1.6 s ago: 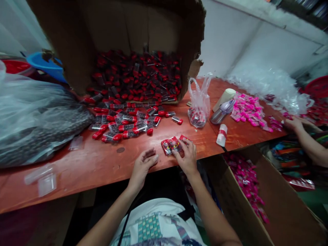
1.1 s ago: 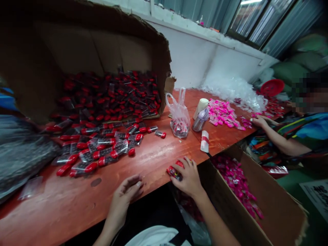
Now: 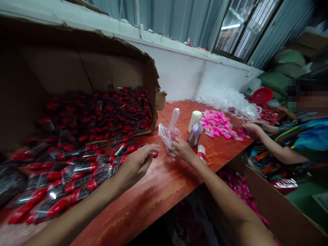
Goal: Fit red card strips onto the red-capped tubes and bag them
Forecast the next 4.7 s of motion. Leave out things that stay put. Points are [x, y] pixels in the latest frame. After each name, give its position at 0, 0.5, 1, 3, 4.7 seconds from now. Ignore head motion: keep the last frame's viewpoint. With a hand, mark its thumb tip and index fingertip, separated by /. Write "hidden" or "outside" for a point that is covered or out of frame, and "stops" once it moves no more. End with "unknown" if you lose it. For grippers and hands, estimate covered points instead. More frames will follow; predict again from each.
small clear plastic bag of red cards: [171, 139] [177, 146] [173, 140] [175, 141] [174, 151]
left hand: [155, 157]/[161, 153] [174, 154]/[174, 152] [169, 139]/[170, 137] [172, 154]/[179, 150] [130, 239]/[139, 217]
right hand: [172, 149]/[171, 147] [187, 151]/[190, 153] [182, 134]/[180, 135] [178, 132]/[175, 129] [182, 141]/[179, 148]

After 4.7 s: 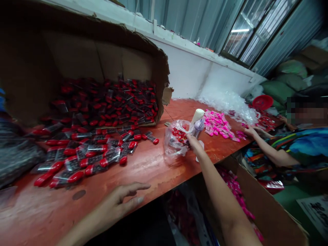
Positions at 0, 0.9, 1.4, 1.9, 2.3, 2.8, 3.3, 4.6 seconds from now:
bunch of red card strips: hidden [68, 222] outside outside outside outside outside [92, 212]
left hand: [143, 198]/[148, 186] [52, 231]/[69, 214] outside/[59, 228] outside outside/[61, 236] outside outside outside
right hand: [185, 133]/[182, 139] [67, 244]/[75, 210] outside/[55, 239] [69, 244]/[73, 237] [68, 245]/[70, 227] outside outside [98, 210]/[110, 203]

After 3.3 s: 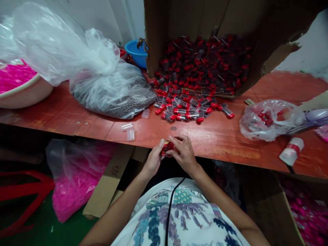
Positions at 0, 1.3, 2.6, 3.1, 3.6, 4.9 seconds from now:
bunch of red card strips: [167, 148] [199, 136] [179, 136] [178, 132] [175, 130] [187, 131]
small stack of red card strips: hidden [158, 149] [144, 128] stops
red-capped tube: [200, 118] [200, 118] [200, 118] [200, 118] [201, 127] [197, 139]
left hand: [164, 143]/[171, 144] [156, 138]/[163, 145] [185, 138]/[185, 137] [185, 132]/[181, 130] [180, 131]/[178, 129] [196, 137]/[191, 134]
right hand: [169, 153]/[168, 141] [204, 137]/[209, 137] [186, 141]/[188, 140] [194, 130]/[190, 129] [201, 129]/[199, 126] [198, 145]/[198, 140]

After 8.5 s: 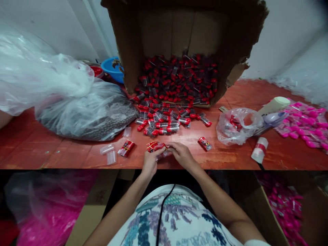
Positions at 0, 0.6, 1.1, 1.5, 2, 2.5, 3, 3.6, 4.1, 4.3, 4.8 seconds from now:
bunch of red card strips: [157, 148] [154, 147] [157, 144] [162, 144] [164, 145] [165, 145] [168, 148] [169, 152] [161, 150] [155, 151] [148, 151]
red-capped tube: hidden [173, 146] [170, 148] [174, 149] [175, 149] [175, 150] [179, 152] [183, 148] [198, 146] stops
left hand: [166, 147]/[162, 144] [159, 140]/[157, 141] [165, 142]/[162, 142] [173, 150]/[168, 145] [175, 151]/[171, 146] [176, 149]/[173, 146] [180, 154]/[176, 148] [175, 151]/[174, 148] [170, 150]/[166, 150] [163, 150]/[160, 147] [152, 145]/[150, 146]
right hand: [172, 147]/[166, 143] [177, 148]/[174, 141] [175, 152]/[173, 146] [177, 152]/[175, 146] [178, 151]/[177, 147] [176, 158]/[177, 144] [180, 162]/[178, 147] [188, 155]/[187, 146] [173, 154]/[171, 151] [168, 150]/[162, 146] [169, 142]/[166, 137]

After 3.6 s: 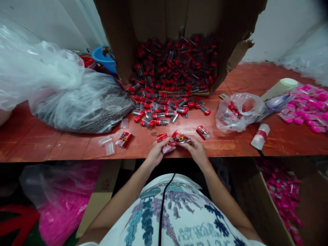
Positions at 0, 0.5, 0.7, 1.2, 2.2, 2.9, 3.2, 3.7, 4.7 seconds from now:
bunch of red card strips: [165, 141] [157, 140] [151, 141] [144, 141] [150, 136] [153, 137] [156, 136] [160, 135] [164, 138]
red-capped tube: [180, 137] [196, 134] stops
red-capped tube: hidden hidden hidden [166, 129] [167, 139] [167, 142] [172, 141] [175, 141] [176, 141]
left hand: [170, 140]/[170, 137] [165, 139]/[162, 139] [158, 139]/[155, 137] [147, 135]/[146, 136] [161, 137]/[157, 135] [165, 141]/[159, 132] [166, 140]/[161, 132] [170, 139]/[167, 135] [173, 141]/[170, 138]
right hand: [184, 144]/[183, 135] [169, 144]/[167, 140] [164, 139]/[158, 136] [166, 132]/[162, 127] [168, 145]/[168, 137] [170, 146]/[169, 140] [172, 145]/[172, 140] [175, 144]/[174, 139] [176, 146]/[176, 137]

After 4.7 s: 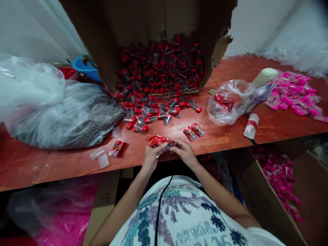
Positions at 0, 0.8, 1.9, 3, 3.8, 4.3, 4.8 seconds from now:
bunch of red card strips: [157, 142] [154, 144] [148, 146] [150, 141] [154, 141] [154, 142] [162, 145]
red-capped tube: [171, 143] [185, 137] stops
red-capped tube: hidden hidden [165, 143] [167, 145] [171, 146] [167, 145] [186, 134]
left hand: [167, 144]/[164, 141] [164, 143]/[161, 142] [151, 139]/[150, 140] [162, 143]/[158, 138] [167, 146]/[162, 141] [167, 145]/[164, 142] [170, 146]/[167, 141]
right hand: [171, 149]/[170, 140] [166, 145]/[162, 139] [168, 148]/[165, 137] [169, 151]/[166, 141] [170, 151]/[171, 143] [171, 152]/[171, 141] [188, 140]/[189, 134]

